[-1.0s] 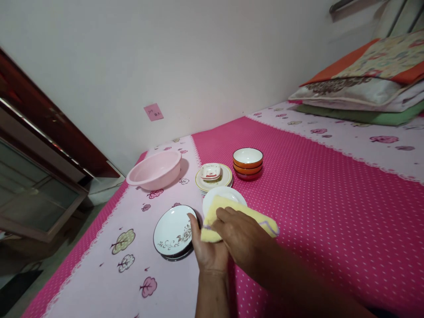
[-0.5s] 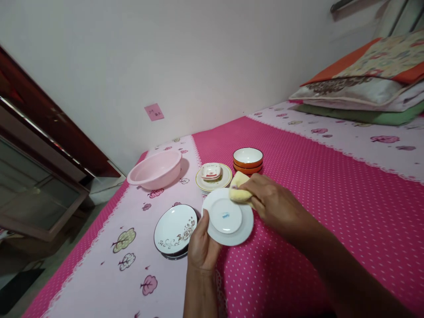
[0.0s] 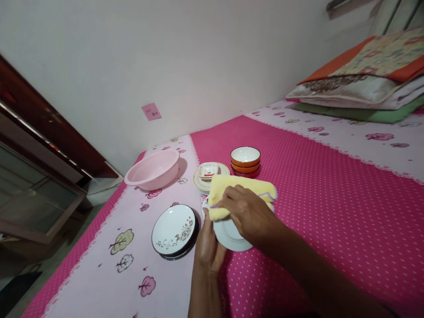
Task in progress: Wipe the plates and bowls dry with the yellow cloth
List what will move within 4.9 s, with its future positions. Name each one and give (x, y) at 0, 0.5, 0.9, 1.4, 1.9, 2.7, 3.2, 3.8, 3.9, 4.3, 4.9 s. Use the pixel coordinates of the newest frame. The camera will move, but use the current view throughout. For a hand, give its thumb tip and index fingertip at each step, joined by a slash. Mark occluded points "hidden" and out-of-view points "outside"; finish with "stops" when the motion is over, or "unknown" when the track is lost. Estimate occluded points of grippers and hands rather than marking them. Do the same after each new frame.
yellow cloth: (240, 192) (251, 205) (257, 234) (232, 207) (274, 226) (268, 233) (275, 215) (275, 216) stops
small white plate with red flowers: (232, 224) (228, 218) (217, 211) (211, 206) (214, 213) (233, 212) (214, 206) (218, 208) stops
left hand: (208, 206)/(224, 196) (207, 207)/(213, 198) (198, 204)/(207, 195) (204, 204)/(209, 205) (200, 208)/(203, 205) (223, 212)/(220, 218) (206, 210)/(205, 218) (207, 211)/(210, 217) (207, 211)/(210, 217) (211, 217)/(206, 213) (219, 223)/(220, 219)
right hand: (229, 209)/(220, 213) (243, 188)/(239, 192) (223, 209)/(222, 202) (221, 224)/(214, 224) (249, 202)/(258, 211) (237, 202)/(241, 211) (255, 185)/(270, 195) (253, 190)/(267, 199) (253, 190)/(267, 199) (253, 191)/(266, 199) (252, 193)/(262, 202)

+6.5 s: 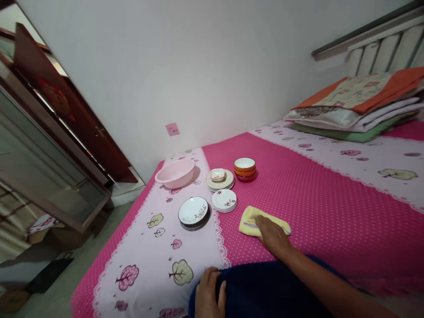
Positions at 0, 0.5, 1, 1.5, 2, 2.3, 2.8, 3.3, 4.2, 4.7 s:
yellow cloth: (262, 223) (262, 225) (263, 227) (261, 231) stops
black-rimmed floral plate: (193, 210) (193, 210) (193, 210) (193, 210) (193, 213) (194, 214) (201, 222) (203, 222) (193, 223) (209, 242)
right hand: (262, 232)/(252, 221) (263, 237)/(251, 224) (268, 241)/(256, 231) (264, 243)/(253, 235) (265, 243)/(254, 235) (263, 244)/(254, 236) (264, 244)/(254, 235) (264, 242)/(254, 235) (263, 243)/(254, 236) (260, 241)/(253, 235)

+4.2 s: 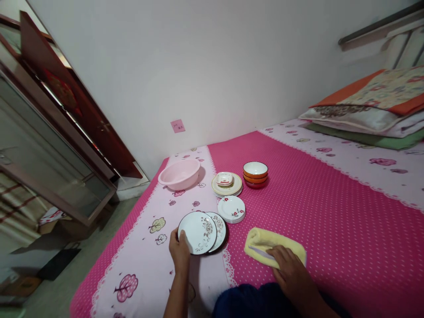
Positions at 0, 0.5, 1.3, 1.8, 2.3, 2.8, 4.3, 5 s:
yellow cloth: (274, 248) (274, 249) (298, 226) (270, 238) (251, 230) hidden (257, 254) (312, 250)
black-rimmed floral plate: (197, 232) (214, 257) (256, 243) (255, 242) (255, 243) (257, 242) (259, 243) (262, 249)
left hand: (182, 230)/(181, 227) (210, 258)/(212, 249) (238, 230)/(245, 227) (233, 229)/(248, 226) (235, 230)/(245, 225) (234, 230)/(249, 228) (235, 231)/(250, 232) (245, 235)/(251, 234)
right hand: (277, 264)/(265, 254) (272, 262)/(265, 254) (307, 227)/(300, 220) (276, 248)/(259, 237) (249, 233)/(240, 224) unknown

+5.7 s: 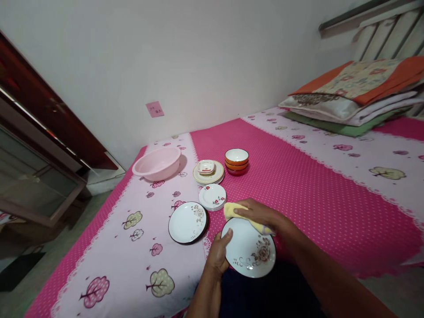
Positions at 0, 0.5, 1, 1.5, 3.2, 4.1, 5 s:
yellow cloth: (246, 216) (261, 228) (272, 241) (252, 240) (231, 271) (232, 234) (289, 224)
black-rimmed floral plate: (248, 247) (239, 228) (249, 252) (227, 236) (220, 238) (234, 259) (245, 193)
left hand: (233, 229)/(237, 226) (222, 224)/(230, 221) (236, 225)/(237, 224) (204, 222)/(206, 222) (230, 268)/(226, 256) (231, 252)/(240, 261) (238, 197)/(240, 198)
right hand: (233, 213)/(237, 216) (254, 221)/(250, 220) (258, 233)/(251, 230) (237, 229)/(235, 220) (235, 293)/(225, 263) (239, 249)/(228, 230) (291, 222)/(292, 215)

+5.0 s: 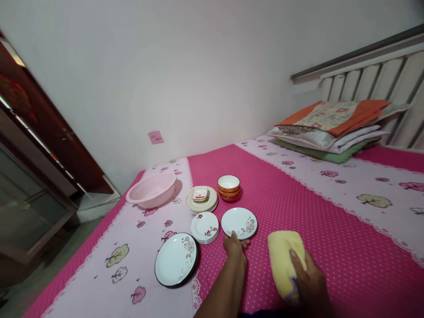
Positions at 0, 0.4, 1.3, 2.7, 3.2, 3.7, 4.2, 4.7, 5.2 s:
yellow cloth: (286, 261) (288, 262) (278, 260) (220, 291) (267, 264) (236, 262) (225, 254) (225, 281) (236, 289)
black-rimmed floral plate: (176, 259) (176, 259) (176, 259) (164, 273) (221, 270) (229, 275) (228, 276) (231, 272) (231, 271)
left hand: (233, 227)/(235, 228) (234, 222)/(235, 224) (190, 304)/(198, 309) (150, 289)/(154, 296) (203, 270)/(209, 267) (205, 260)/(217, 257) stops
right hand: (288, 259)/(289, 249) (292, 257)/(292, 251) (281, 246)/(281, 253) (220, 266)/(219, 260) (272, 257)/(268, 253) (244, 275)/(232, 261) (224, 261)/(216, 257) (223, 286)/(217, 287) (231, 293)/(228, 295)

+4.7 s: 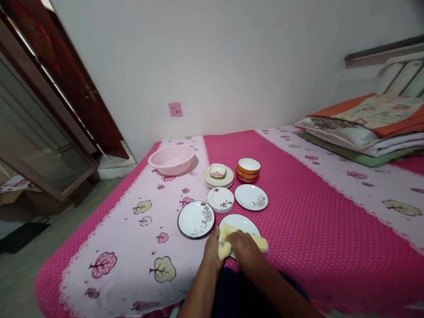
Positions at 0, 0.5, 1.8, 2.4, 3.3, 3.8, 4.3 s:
yellow cloth: (235, 241) (245, 249) (245, 252) (273, 243) (249, 218) (259, 257) (264, 238)
black-rimmed floral plate: (240, 236) (240, 235) (241, 239) (238, 246) (242, 251) (238, 234) (241, 234)
left hand: (220, 224)/(226, 226) (220, 225)/(226, 225) (224, 221)/(228, 226) (226, 226)/(230, 228) (230, 227)/(233, 228) (220, 227)/(222, 228) (221, 222)/(240, 223)
right hand: (233, 244)/(227, 244) (240, 250)/(236, 252) (251, 247)/(242, 245) (276, 234)/(272, 227) (248, 217)/(242, 218) (251, 245)/(250, 243) (271, 254)/(262, 236)

